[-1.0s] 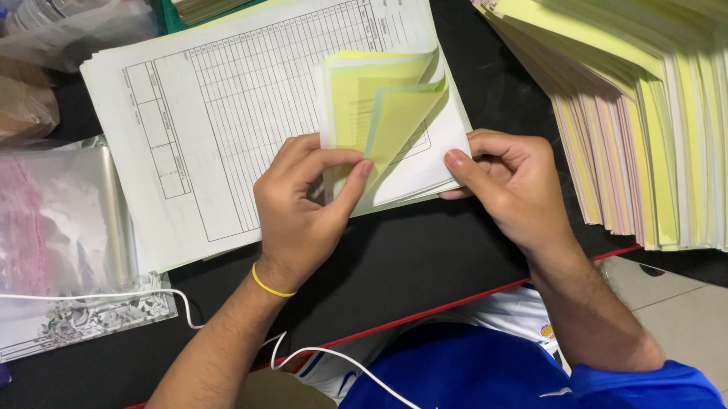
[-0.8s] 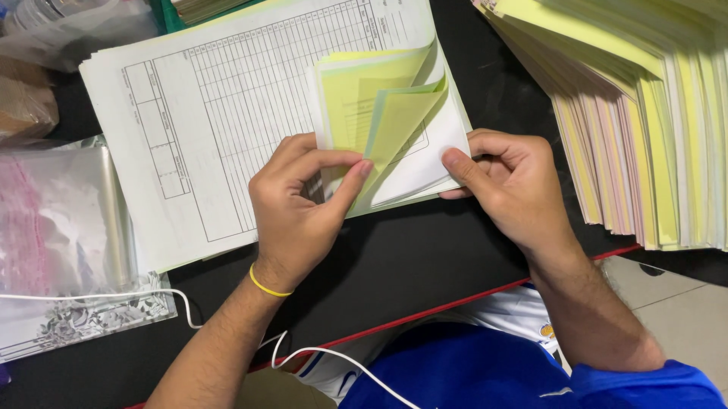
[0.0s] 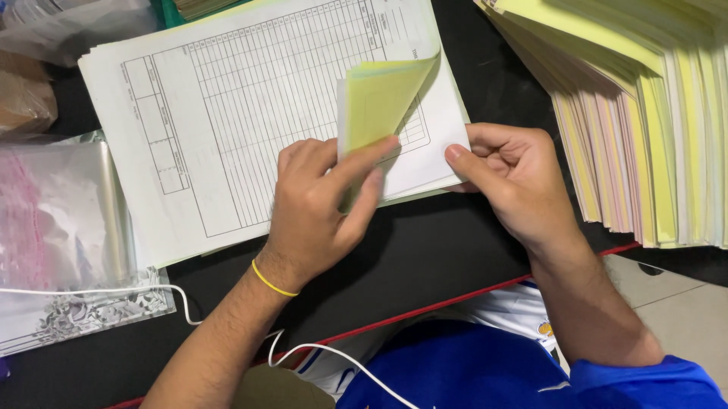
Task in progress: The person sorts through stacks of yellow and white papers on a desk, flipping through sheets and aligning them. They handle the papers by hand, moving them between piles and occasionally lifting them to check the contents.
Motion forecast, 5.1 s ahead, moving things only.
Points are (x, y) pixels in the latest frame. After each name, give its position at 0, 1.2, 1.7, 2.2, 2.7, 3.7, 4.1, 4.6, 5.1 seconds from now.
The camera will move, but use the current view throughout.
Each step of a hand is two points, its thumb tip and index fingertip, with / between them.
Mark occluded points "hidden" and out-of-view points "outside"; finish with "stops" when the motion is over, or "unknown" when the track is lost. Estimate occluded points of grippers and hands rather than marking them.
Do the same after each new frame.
left hand: (375, 172)/(392, 143) (388, 149)/(381, 151) (382, 151)/(363, 146) (357, 128)/(331, 97) (396, 150)/(397, 147) (425, 177)/(416, 142) (415, 171)/(413, 148) (403, 154)/(396, 148) (390, 149)/(385, 143)
right hand: (447, 151)/(433, 138) (454, 148)/(431, 143) (452, 148)/(432, 147) (447, 153)/(431, 141) (444, 152)/(436, 158) (442, 151)/(442, 169) (461, 139)/(440, 165) (457, 136)/(426, 141) (456, 128)/(448, 167)

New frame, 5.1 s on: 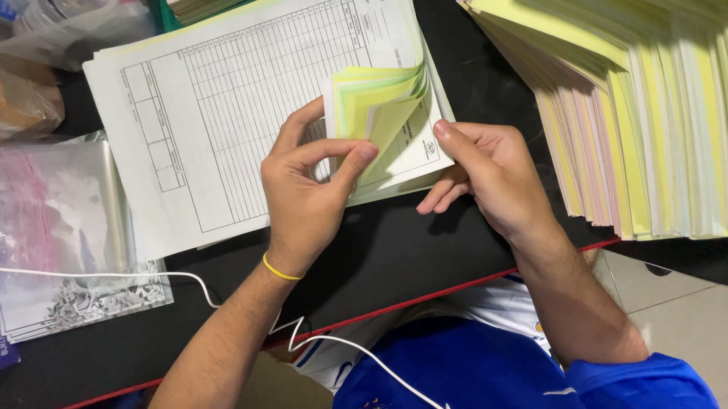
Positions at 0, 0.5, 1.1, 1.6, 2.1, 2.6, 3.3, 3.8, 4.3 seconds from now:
sheaf of white and yellow printed forms: (268, 117) (269, 117) (269, 117) (270, 117) (271, 118) (271, 117) (273, 118) (279, 117) (298, 149)
left hand: (370, 145)/(365, 140) (375, 149)/(366, 140) (343, 139)/(361, 121) (385, 150)/(384, 147) (387, 150)/(375, 142) (385, 150)/(365, 143) (419, 186)/(401, 146) (382, 146)/(375, 141) (436, 292)/(465, 287)
right hand: (435, 125)/(429, 164) (422, 141)/(407, 147) (428, 156)/(452, 106) (417, 148)/(439, 133) (437, 128)/(412, 149) (423, 150)/(444, 118) (444, 137)/(442, 99) (440, 140)/(423, 110) (437, 145)/(414, 126)

